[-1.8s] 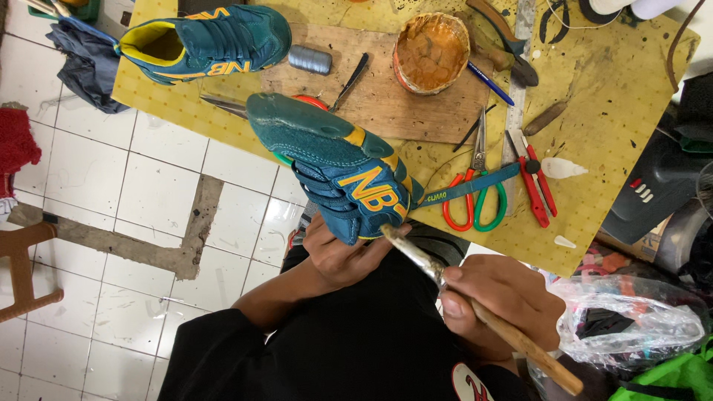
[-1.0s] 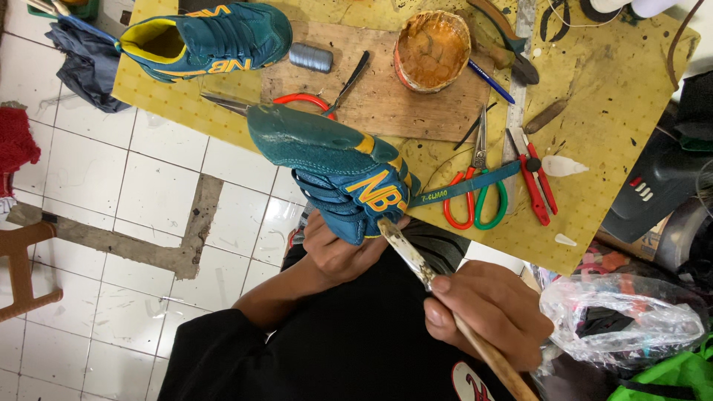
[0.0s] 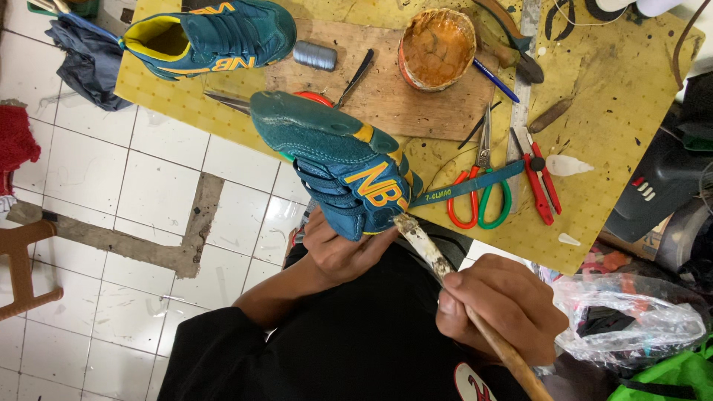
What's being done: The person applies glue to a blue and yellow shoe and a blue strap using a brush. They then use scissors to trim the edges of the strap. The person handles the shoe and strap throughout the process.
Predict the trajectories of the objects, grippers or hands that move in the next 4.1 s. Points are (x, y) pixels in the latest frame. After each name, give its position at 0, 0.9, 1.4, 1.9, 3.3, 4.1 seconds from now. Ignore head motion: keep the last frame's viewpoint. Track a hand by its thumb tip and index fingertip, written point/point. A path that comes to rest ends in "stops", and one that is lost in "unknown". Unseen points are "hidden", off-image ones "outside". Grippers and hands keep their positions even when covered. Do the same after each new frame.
blue and yellow shoe: (336, 165) (319, 136) (293, 147) (328, 146) (678, 133) (641, 131)
wooden-handled glue brush: (472, 312) (547, 243) (461, 73) (444, 82) stops
small white bottle cap: (569, 239) (569, 239) (569, 239) (569, 239) (569, 239) (602, 182)
left hand: (400, 227)/(376, 230) (375, 220)/(348, 222) (341, 214)/(318, 217) (364, 220)/(342, 196) (647, 165)/(657, 148) (684, 168)/(655, 153)
right hand: (451, 294)/(455, 282) (529, 224)/(548, 226) (433, 90)/(486, 42) (444, 116)/(500, 29) (574, 272)/(613, 266) (630, 205)/(640, 195)

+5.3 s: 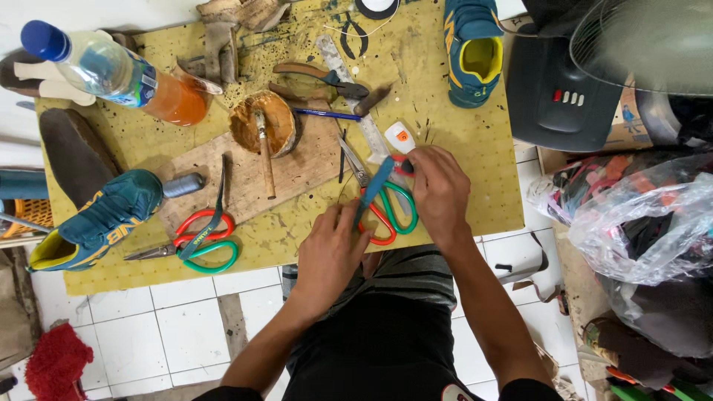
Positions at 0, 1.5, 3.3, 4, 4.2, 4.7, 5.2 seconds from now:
blue and yellow shoe: (100, 221) (100, 221) (100, 221) (100, 221) (100, 222) (104, 284) (436, 198)
blue strap with yellow lettering: (374, 187) (426, 110) stops
blue strap with yellow lettering: (215, 215) (215, 215) (215, 215) (215, 215) (214, 216) (268, 282) (501, 230)
small white glue bottle: (401, 139) (468, 252) (297, 26) (289, 64) (289, 64) (289, 64) hidden
left hand: (370, 238)/(356, 207) (479, 270)/(474, 251) (160, 293)/(165, 282) (70, 272)/(41, 270) (83, 267)/(60, 273) (125, 356)/(115, 365) (429, 266)/(421, 258)
right hand: (419, 161)/(408, 162) (487, 254)/(490, 257) (296, 15)/(323, 20) (217, 263)/(191, 246) (216, 243)/(203, 237) (257, 322)/(261, 317) (474, 256)/(473, 252)

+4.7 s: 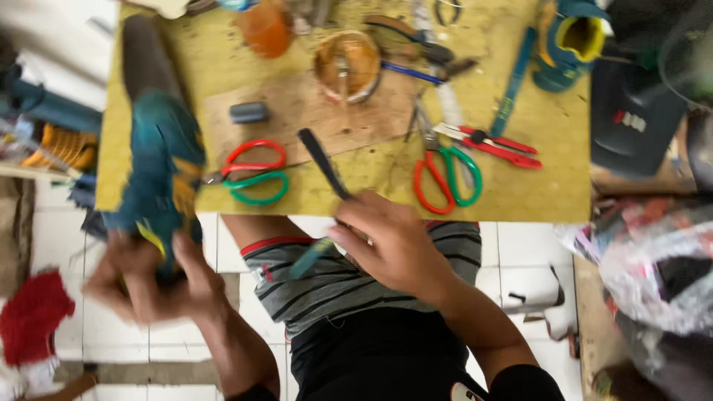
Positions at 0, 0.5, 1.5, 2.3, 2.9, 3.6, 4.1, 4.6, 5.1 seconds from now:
blue and yellow shoe: (163, 178) (515, 157) (599, 197) (554, 171) (534, 168) stops
blue strap with yellow lettering: (340, 200) (584, 201) (622, 236) (616, 176) (589, 183) (477, 254) (411, 253) (399, 256) (399, 245)
red and green scissors: (439, 158) (439, 158) (439, 158) (439, 158) (439, 158) (439, 158) (439, 158) (429, 167) (456, 212)
red utility knife: (490, 144) (490, 144) (490, 144) (485, 147) (468, 134) (453, 123) stops
left hand: (183, 241)/(166, 253) (514, 212)/(508, 202) (529, 181)/(540, 164) (466, 130)/(495, 122) (463, 141)/(484, 147) (495, 242)/(491, 257) (409, 268)/(415, 255) (399, 266)/(401, 245) (396, 258)/(402, 249)
right hand: (331, 229)/(333, 229) (554, 220)/(555, 214) (605, 223)/(631, 234) (570, 192)/(594, 188) (579, 194)/(587, 177) (529, 271)/(523, 251) (449, 188)/(444, 163) (427, 203)/(437, 156) (463, 248)/(477, 207)

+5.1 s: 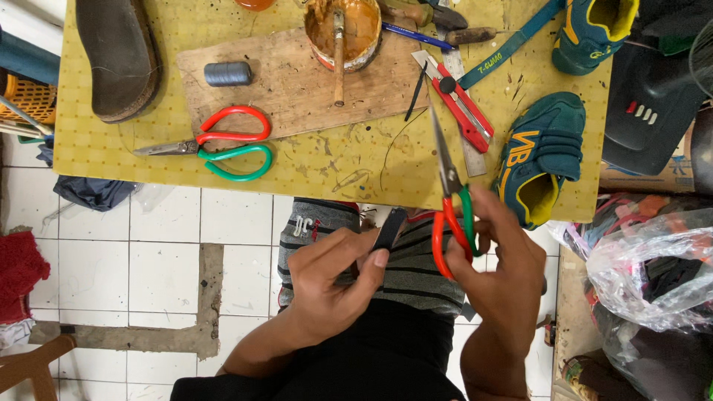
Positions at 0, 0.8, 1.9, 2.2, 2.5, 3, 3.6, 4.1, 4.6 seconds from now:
blue strap with yellow lettering: (385, 236) (393, 252) (403, 246) (413, 247) (406, 243) (396, 250) (374, 254) (378, 250) (394, 265)
red and green scissors: (451, 200) (443, 261) (510, 261) (484, 259) (463, 257) (497, 233) (446, 303) (447, 299) (497, 262)
left hand: (381, 254)/(388, 243) (393, 268)/(394, 249) (393, 265)/(394, 245) (397, 267)/(401, 250) (391, 260)/(397, 246) (387, 272)/(392, 251) (365, 269)/(373, 255) (366, 268)/(373, 251) (385, 283)/(391, 268)
right hand: (456, 242)/(476, 198) (422, 276)/(446, 271) (457, 275)/(499, 252) (431, 251)/(489, 248) (423, 244)/(476, 234) (446, 239)/(487, 224) (516, 323)/(426, 328) (506, 294)/(432, 325) (414, 275)/(469, 246)

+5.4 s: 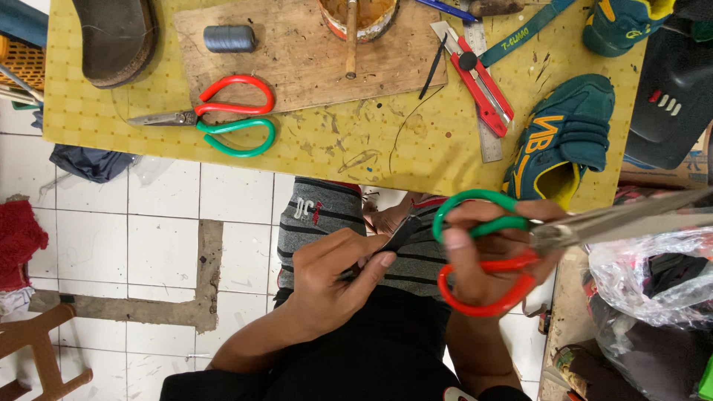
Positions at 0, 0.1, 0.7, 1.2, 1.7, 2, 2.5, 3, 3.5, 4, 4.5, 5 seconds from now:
blue strap with yellow lettering: (396, 238) (401, 240) (387, 212) (387, 244) (373, 214) (371, 213) (367, 216) (367, 216) (371, 221) (381, 227) (377, 230) (384, 237)
red and green scissors: (535, 239) (503, 236) (444, 227) (447, 216) (403, 275) (410, 302) (406, 307) (406, 308) (408, 308) (413, 310) (414, 314) (416, 318)
left hand: (392, 259)/(392, 246) (397, 259)/(395, 249) (376, 209)/(383, 209) (377, 231)/(388, 224) (378, 243)/(379, 204) (382, 248)/(380, 210) (379, 252)/(379, 219) (379, 252)/(378, 217) (383, 257)/(383, 222) (390, 262)/(391, 226) (384, 253)/(385, 223) (390, 258)/(389, 218)
right hand: (452, 233)/(512, 220) (431, 232)/(492, 216) (386, 258)/(429, 210) (398, 227)/(435, 190) (384, 290)/(379, 277) (385, 319)/(378, 307) (384, 322)/(376, 300) (385, 319)/(378, 300) (382, 320)/(389, 318) (386, 313)/(389, 299) (385, 316)/(387, 305) (386, 308)/(390, 305)

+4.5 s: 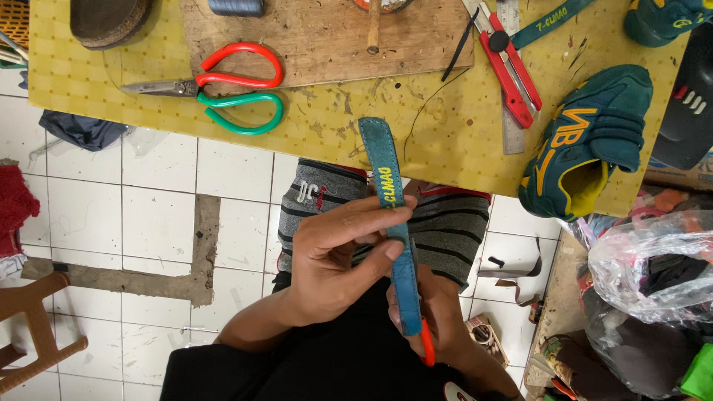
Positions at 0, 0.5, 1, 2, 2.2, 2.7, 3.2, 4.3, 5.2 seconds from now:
blue strap with yellow lettering: (396, 226) (402, 234) (394, 229) (405, 257) (393, 244) (407, 256) (405, 252) (407, 268) (402, 261)
red and green scissors: (423, 312) (424, 316) (417, 307) (426, 313) (413, 298) (422, 302) (422, 301) (424, 304) (418, 292)
right hand: (392, 313)/(394, 300) (394, 304)/(398, 300) (388, 307)/(396, 303) (393, 306)/(397, 282) (401, 306)/(396, 295) (390, 302)/(399, 289) (390, 298)/(396, 287) (391, 300)/(409, 292) (387, 297)/(394, 285)

